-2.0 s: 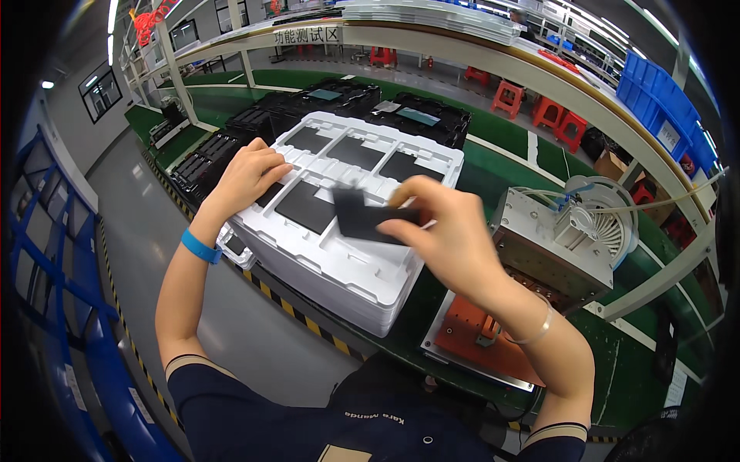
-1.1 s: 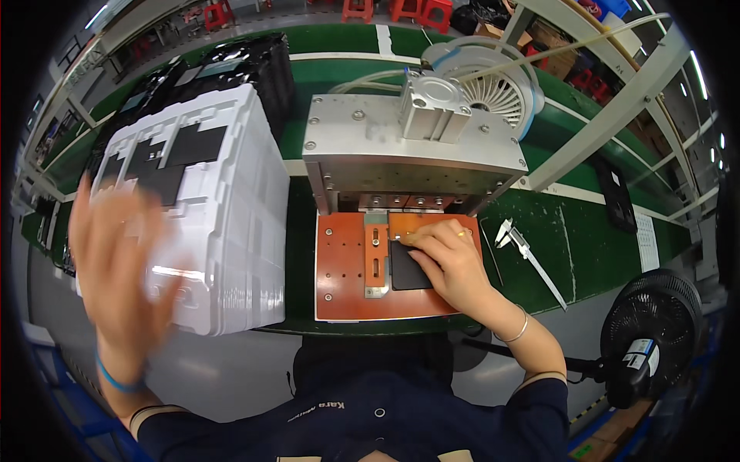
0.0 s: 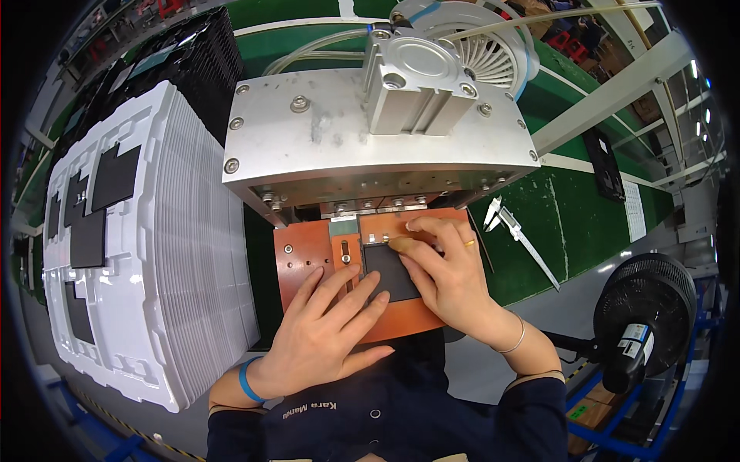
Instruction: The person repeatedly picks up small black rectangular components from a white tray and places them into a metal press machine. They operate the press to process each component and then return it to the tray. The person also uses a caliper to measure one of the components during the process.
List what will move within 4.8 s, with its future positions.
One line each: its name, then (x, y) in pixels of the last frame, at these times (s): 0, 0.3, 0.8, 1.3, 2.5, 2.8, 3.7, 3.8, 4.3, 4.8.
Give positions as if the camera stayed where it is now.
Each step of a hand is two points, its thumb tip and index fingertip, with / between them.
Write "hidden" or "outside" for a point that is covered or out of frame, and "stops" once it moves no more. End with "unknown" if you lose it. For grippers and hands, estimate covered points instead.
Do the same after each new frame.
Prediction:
black L-shaped flat component: (393, 273) (392, 271) (390, 248) (392, 253) (395, 262) (395, 264) (410, 262) (406, 275) (402, 291) (399, 299)
left hand: (383, 352)/(381, 300) (383, 352)/(381, 300) (397, 337)/(379, 266) (398, 338)/(380, 270) (396, 339)/(381, 274) (395, 345)/(381, 276) (379, 317)/(369, 270) (379, 312)/(367, 277) (380, 297)/(381, 291) (376, 303)/(377, 302)
right hand: (411, 257)/(397, 240) (407, 257)/(401, 228) (407, 278)/(409, 249) (406, 283)/(410, 253) (408, 284)/(411, 256) (407, 285)/(411, 258) (422, 281)/(426, 250) (423, 291)/(427, 252) (401, 243)/(398, 251) (394, 240)/(392, 249)

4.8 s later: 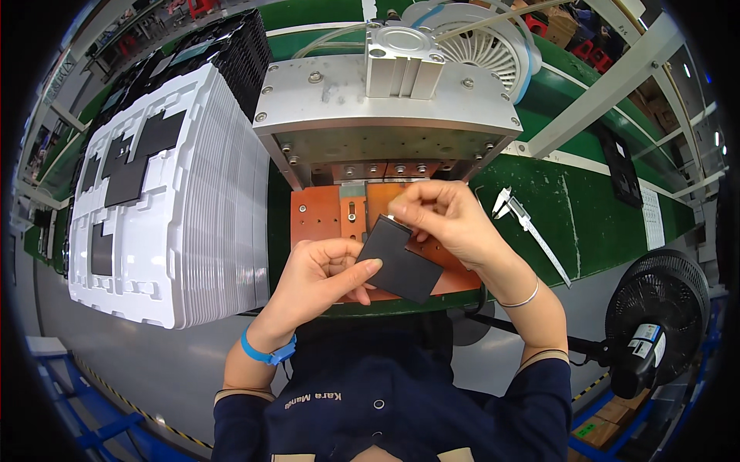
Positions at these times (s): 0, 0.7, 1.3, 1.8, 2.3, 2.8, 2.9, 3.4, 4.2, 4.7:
black L-shaped flat component: (399, 262) (295, 366) (72, 258) (89, 247) (79, 252) stops
black L-shaped flat component: (125, 184) (125, 184) (125, 184) (139, 170) (227, 194) (403, 244) (402, 241) (394, 242) (401, 240) (401, 240)
left hand: (376, 264)/(379, 266) (243, 379)/(233, 359) (57, 268)/(55, 255) (86, 254)/(77, 239) (72, 261)/(74, 234) (75, 250)/(74, 229) (75, 249)/(74, 230) (63, 256)/(59, 235) (297, 310)/(296, 308) (310, 201)/(305, 200)
right hand: (395, 204)/(395, 216) (451, 185)/(454, 184) (339, 224)/(334, 212) (152, 189)/(147, 154) (286, 218)/(259, 157) (424, 271)/(420, 235) (420, 266)/(415, 229) (398, 229)/(387, 210) (506, 240)/(516, 226) (490, 250)/(496, 242)

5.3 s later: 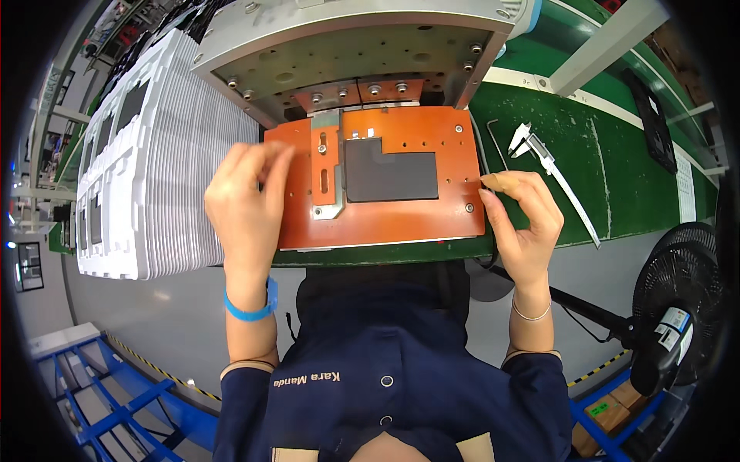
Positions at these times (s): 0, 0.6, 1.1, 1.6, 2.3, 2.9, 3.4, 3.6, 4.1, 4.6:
black L-shaped flat component: (387, 174) (387, 176) (378, 177) (374, 181) (380, 151) (383, 157) (383, 157) (380, 153) (382, 154) (397, 161)
left hand: (284, 149)/(280, 141) (270, 175)/(281, 148) (383, 266)/(380, 204) (380, 271)/(384, 215) (371, 252)/(370, 181) (376, 251)/(376, 187) (373, 250)/(376, 189) unknown
right hand: (483, 193)/(485, 184) (433, 212)/(442, 176) (389, 169)/(378, 146) (393, 177)/(368, 147) (404, 190)/(404, 155) (401, 194)/(403, 158) (402, 193)/(402, 162) (402, 192)/(402, 161) (401, 191)/(403, 161) (417, 181)/(435, 149)

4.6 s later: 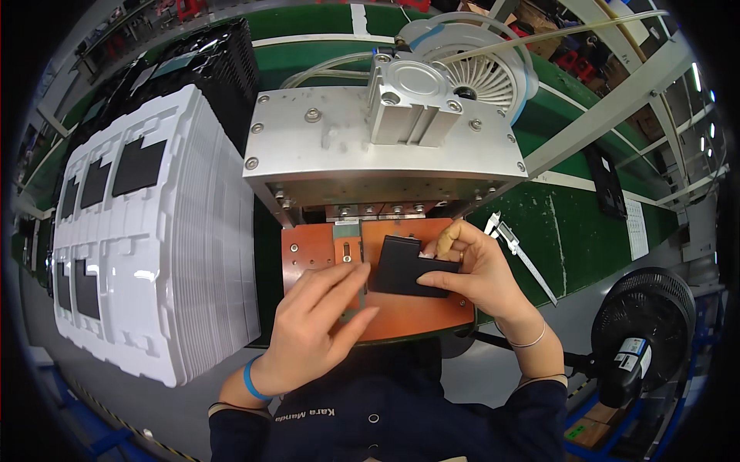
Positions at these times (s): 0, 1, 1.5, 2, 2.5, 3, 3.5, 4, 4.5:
black L-shaped flat component: (408, 270) (391, 378) (353, 286) (355, 297) (355, 299) (353, 298) stops
silver digital caliper: (518, 249) (518, 249) (511, 247) (518, 263) (462, 292) (463, 291) (463, 290) (465, 301) (462, 302)
left hand: (371, 315)/(367, 269) (377, 371)/(390, 339) (373, 303)/(371, 282) (376, 311)/(377, 299) (374, 315)/(378, 298) (371, 314)/(377, 299) stops
right hand: (420, 283)/(436, 258) (422, 394)/(425, 393) (511, 258)/(514, 246) (512, 290)/(528, 254) (455, 308)/(467, 272) (454, 307)/(468, 271) (451, 305)/(469, 269) (454, 315)/(470, 279) (450, 315)/(465, 280)

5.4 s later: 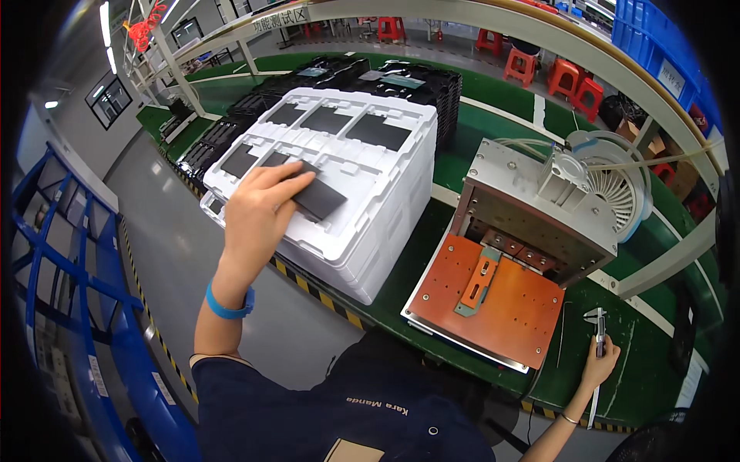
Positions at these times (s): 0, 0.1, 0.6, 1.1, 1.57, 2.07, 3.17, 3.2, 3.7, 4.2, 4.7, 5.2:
black L-shaped flat component: (314, 194) (342, 187) (348, 198) (336, 193) (336, 193) (336, 193) hidden hidden hidden hidden hidden hidden
silver digital caliper: (600, 348) (601, 348) (581, 346) stops
white six-pocket plastic tray: (318, 156) (318, 156) (318, 156) (317, 153) (317, 149) (311, 137) (230, 165) (241, 164) (245, 189) (245, 191) (231, 196) (229, 197)
left hand: (284, 198)/(307, 171) (293, 203)/(318, 178) (331, 211)/(355, 185) (268, 124)/(257, 132) (272, 106)/(261, 127) (271, 82)/(269, 97) (188, 195)/(194, 195) (197, 194)/(202, 193) (236, 207)/(223, 218) (235, 210)/(225, 215) (258, 242)/(255, 224) (253, 240)/(258, 222)
right hand: (597, 339)/(609, 337) (598, 340)/(610, 339) (575, 316)/(589, 300) (370, 299)/(359, 253) (367, 292)/(359, 242) (369, 296)/(380, 234) (412, 246)/(414, 226) (417, 244)/(419, 226) (423, 242)/(424, 231) (433, 232)/(432, 218) stops

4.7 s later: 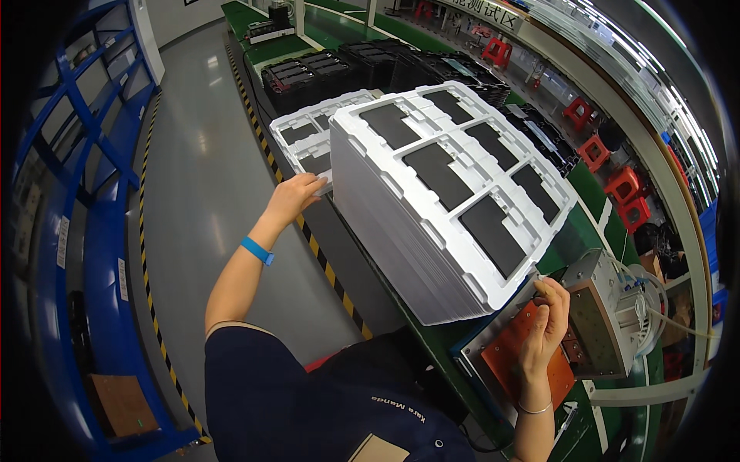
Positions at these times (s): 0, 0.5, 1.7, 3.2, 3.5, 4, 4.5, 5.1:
left hand: (316, 199)/(323, 179) (311, 193)/(329, 179) (307, 176)/(305, 182) (299, 191)/(307, 179) (299, 190)/(308, 177) (300, 193)/(309, 179) (302, 173)/(313, 176) (307, 178)/(312, 176)
right hand: (543, 304)/(534, 286) (542, 305)/(533, 286) (400, 337)/(394, 325) (308, 199)/(324, 185) (318, 184)/(321, 178) (322, 176)/(315, 181) (319, 183)/(317, 190) (308, 184)/(312, 197)

